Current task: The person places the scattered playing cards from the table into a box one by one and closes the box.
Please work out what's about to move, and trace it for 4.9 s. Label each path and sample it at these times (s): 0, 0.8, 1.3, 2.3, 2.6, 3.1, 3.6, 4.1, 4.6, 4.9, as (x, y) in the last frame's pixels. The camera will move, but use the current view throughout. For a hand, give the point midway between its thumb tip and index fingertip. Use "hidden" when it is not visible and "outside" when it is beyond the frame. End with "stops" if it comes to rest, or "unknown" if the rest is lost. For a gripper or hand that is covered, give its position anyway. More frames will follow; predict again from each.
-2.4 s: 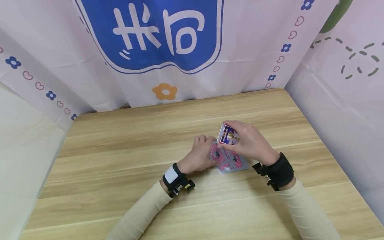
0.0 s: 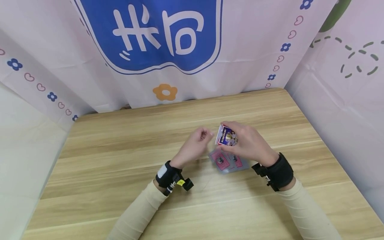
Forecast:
pink-backed playing card: (221, 160) (219, 161) (208, 129) (213, 128) (212, 129) (218, 132) hidden hidden hidden hidden
pink-backed playing card: hidden hidden (225, 157) (225, 157) (225, 157) (225, 157) (225, 157) (225, 157) (221, 159) (209, 130)
left hand: (210, 140) (208, 159) (204, 129) (207, 126) (208, 130) (205, 131) (209, 135) (215, 156) (210, 154) (200, 132)

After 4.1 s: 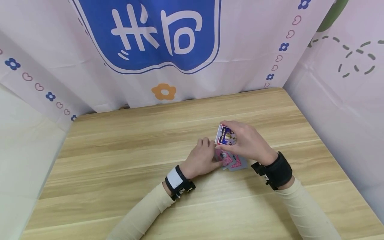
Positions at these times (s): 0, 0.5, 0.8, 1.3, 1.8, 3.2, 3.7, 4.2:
purple playing card box: (226, 136) (225, 137) (227, 136) (227, 135) (230, 134) (232, 132) (230, 133) (232, 131)
pink-backed playing card: (224, 157) (220, 158) (208, 129) (209, 122) (213, 128) hidden hidden hidden
pink-backed playing card: (235, 159) (235, 159) (235, 159) (235, 159) (235, 159) (232, 157) (230, 156) (209, 116)
left hand: (214, 155) (209, 153) (199, 131) (200, 123) (207, 130) (227, 157) (224, 155) (203, 117)

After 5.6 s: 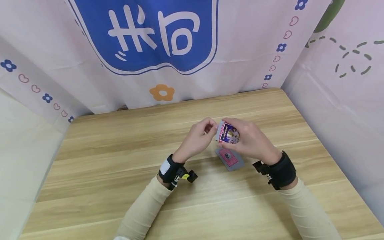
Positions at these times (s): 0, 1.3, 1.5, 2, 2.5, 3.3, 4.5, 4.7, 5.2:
pink-backed playing card: (228, 157) (228, 159) (227, 158) (207, 115) (216, 119) (218, 127) hidden hidden hidden
left hand: (212, 129) (218, 155) (217, 155) (204, 117) (210, 118) (215, 127) (216, 149) (217, 153) (215, 149)

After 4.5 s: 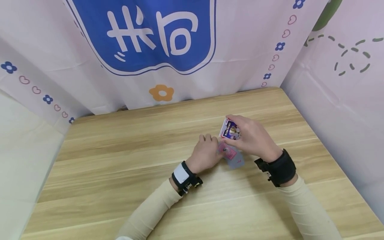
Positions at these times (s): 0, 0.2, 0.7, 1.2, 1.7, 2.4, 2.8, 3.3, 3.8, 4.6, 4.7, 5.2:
pink-backed playing card: (227, 151) (226, 151) (224, 151) (210, 114) (211, 115) (212, 128) (219, 130) hidden hidden hidden hidden hidden
pink-backed playing card: hidden hidden hidden (229, 152) (229, 152) (229, 152) (229, 152) (229, 152) (229, 153) (210, 114) (212, 115) (217, 120)
left hand: (216, 148) (217, 153) (214, 149) (205, 114) (207, 116) (209, 129) (210, 130) (214, 134) (222, 153) (205, 112) (206, 113) (211, 119)

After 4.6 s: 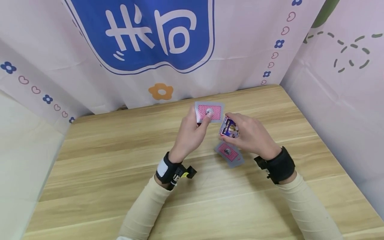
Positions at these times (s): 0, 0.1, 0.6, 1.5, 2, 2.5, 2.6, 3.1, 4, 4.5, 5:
pink-backed playing card: (209, 112) (211, 114) (216, 119) (215, 121) (222, 125) hidden hidden hidden hidden hidden hidden
pink-backed playing card: (227, 151) (227, 151) (227, 151) (227, 151) (227, 151) (227, 151) (229, 152) (228, 150) (218, 117) (217, 122) (220, 127)
left hand: (204, 111) (206, 112) (210, 118) (210, 121) (211, 125) (215, 144) (216, 149) (219, 149) (212, 118) (213, 124) (217, 129)

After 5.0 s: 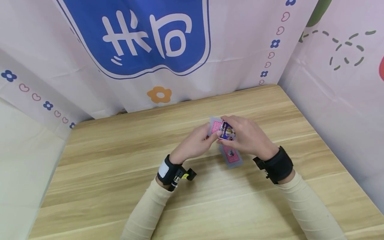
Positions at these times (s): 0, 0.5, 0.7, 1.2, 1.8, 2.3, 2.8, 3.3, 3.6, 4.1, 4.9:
pink-backed playing card: (232, 154) (232, 154) (232, 154) (232, 154) (230, 157) (228, 152) (214, 130) (211, 117) (212, 116) (215, 121) hidden
left hand: (215, 130) (214, 130) (216, 133) (225, 151) (223, 153) (219, 150) (209, 127) (200, 113) (202, 114) (206, 118) (213, 127)

